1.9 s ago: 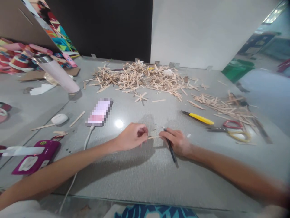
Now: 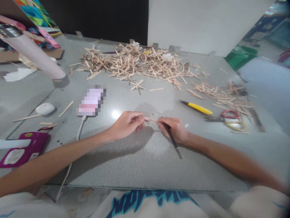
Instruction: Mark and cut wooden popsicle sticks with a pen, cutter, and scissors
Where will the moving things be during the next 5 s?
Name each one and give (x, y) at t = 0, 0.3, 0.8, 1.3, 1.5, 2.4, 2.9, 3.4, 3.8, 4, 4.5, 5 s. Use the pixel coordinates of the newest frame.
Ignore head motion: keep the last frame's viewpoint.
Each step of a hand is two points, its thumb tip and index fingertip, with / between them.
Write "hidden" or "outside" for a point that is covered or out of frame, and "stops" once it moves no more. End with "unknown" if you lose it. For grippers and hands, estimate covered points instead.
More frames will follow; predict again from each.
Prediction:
black pen: (171, 134) (172, 133) (159, 113) stops
yellow box cutter: (197, 107) (197, 107) (197, 107) (196, 100) (192, 102) (176, 133) (177, 134) (178, 137) (177, 139) (176, 139) (179, 139) (173, 124)
wooden popsicle stick: (151, 119) (151, 120) (155, 129) (155, 130) (157, 129) (156, 130) (157, 130) (157, 133) (157, 133) (157, 133) (157, 131) (149, 117)
left hand: (146, 117)/(146, 125) (146, 116)/(144, 126) (146, 126)/(142, 126) (148, 141)/(152, 133) (150, 143)/(156, 133) (149, 130)/(150, 133) (150, 131)/(151, 133) (151, 137)/(151, 137) (152, 134)/(149, 135) (151, 134)/(148, 135) (151, 134)/(151, 136) (148, 124)/(147, 125)
right hand: (159, 123)/(156, 126) (160, 122)/(156, 122) (180, 108)/(174, 100) (198, 100)/(199, 99) (191, 100)/(195, 95) (161, 126)/(159, 120) (159, 127)/(158, 122) (157, 127)/(157, 126) (157, 129)/(156, 127) (157, 129)/(156, 127) (159, 128)/(157, 125) (174, 117)/(165, 112)

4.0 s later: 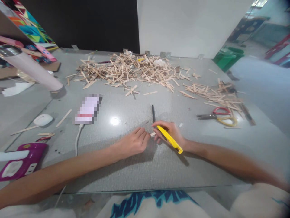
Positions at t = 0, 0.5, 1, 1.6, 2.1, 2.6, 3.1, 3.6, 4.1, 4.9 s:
yellow box cutter: (169, 138) (170, 137) (167, 125) (168, 121) (163, 122) (160, 126) (158, 129) (159, 129) (159, 128) (160, 132)
wooden popsicle stick: (153, 134) (153, 133) (144, 120) (142, 117) (144, 128) stops
left hand: (147, 135)/(145, 138) (147, 136)/(147, 138) (143, 126)/(142, 127) (141, 124)/(140, 125) (139, 131)/(143, 124) (144, 136)/(149, 123) stops
right hand: (152, 130)/(152, 129) (154, 129)/(152, 126) (168, 118)/(160, 114) (164, 119)/(161, 107) (161, 125)/(160, 126) unknown

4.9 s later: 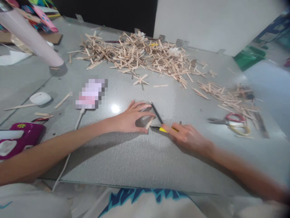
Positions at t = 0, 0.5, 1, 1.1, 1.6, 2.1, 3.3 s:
yellow box cutter: (167, 130) (167, 130) (169, 128) (175, 119) (182, 120) stops
wooden popsicle stick: (150, 123) (150, 122) (149, 122) (148, 117) (147, 111) (145, 108) (136, 123)
left hand: (149, 133)/(155, 117) (149, 133)/(155, 117) (148, 132)/(155, 116) (147, 127)/(152, 119) (145, 114)/(144, 119) (138, 113)/(142, 114) (172, 95)/(181, 78)
right hand: (173, 131)/(161, 126) (172, 132)/(161, 126) (172, 129)/(165, 124) (175, 123)/(173, 118) (182, 111)/(180, 104) (200, 96)/(180, 95) (164, 92)/(152, 91)

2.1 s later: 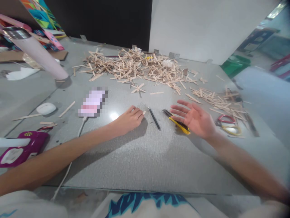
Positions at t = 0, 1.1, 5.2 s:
wooden popsicle stick: (143, 114) (135, 127) (141, 131)
left hand: (137, 118)/(140, 120) (167, 101)/(173, 86) (136, 125)/(138, 125)
right hand: (189, 101)/(173, 101) (157, 98)/(148, 98) (200, 113)/(185, 108)

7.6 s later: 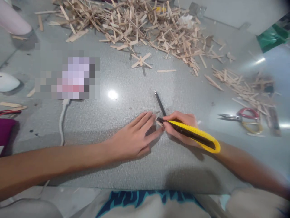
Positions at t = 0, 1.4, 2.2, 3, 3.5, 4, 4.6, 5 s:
yellow box cutter: (189, 133) (190, 138) hidden (190, 134) (190, 134) (192, 137) (194, 139) (194, 137)

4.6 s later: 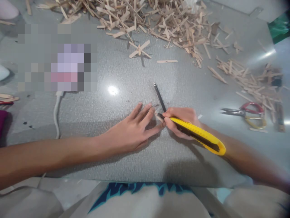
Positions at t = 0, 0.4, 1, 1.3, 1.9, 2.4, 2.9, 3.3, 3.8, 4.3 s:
yellow box cutter: (193, 133) (194, 131) (199, 115) (194, 96) (180, 115) (174, 119) (174, 121) (173, 122) (171, 121) (170, 119)
wooden popsicle stick: (159, 119) (159, 118) (156, 120) (153, 109) (154, 116) (154, 118) (155, 118) (154, 122) (154, 121) (153, 120)
left hand: (148, 137)/(164, 125) (149, 137)/(165, 124) (140, 120)/(154, 113) (140, 111)/(141, 113) (144, 115)/(143, 123) (147, 117)/(144, 125) (149, 118)/(144, 125) (148, 121)/(142, 128) stops
right hand: (166, 119)/(166, 125) (167, 120)/(166, 124) (170, 107)/(172, 100) (204, 91)/(194, 67) (178, 120)/(172, 113) (173, 123)/(169, 120) (180, 121)/(172, 119) (173, 119)/(175, 123) (168, 119)/(172, 121) (170, 119)/(174, 121)

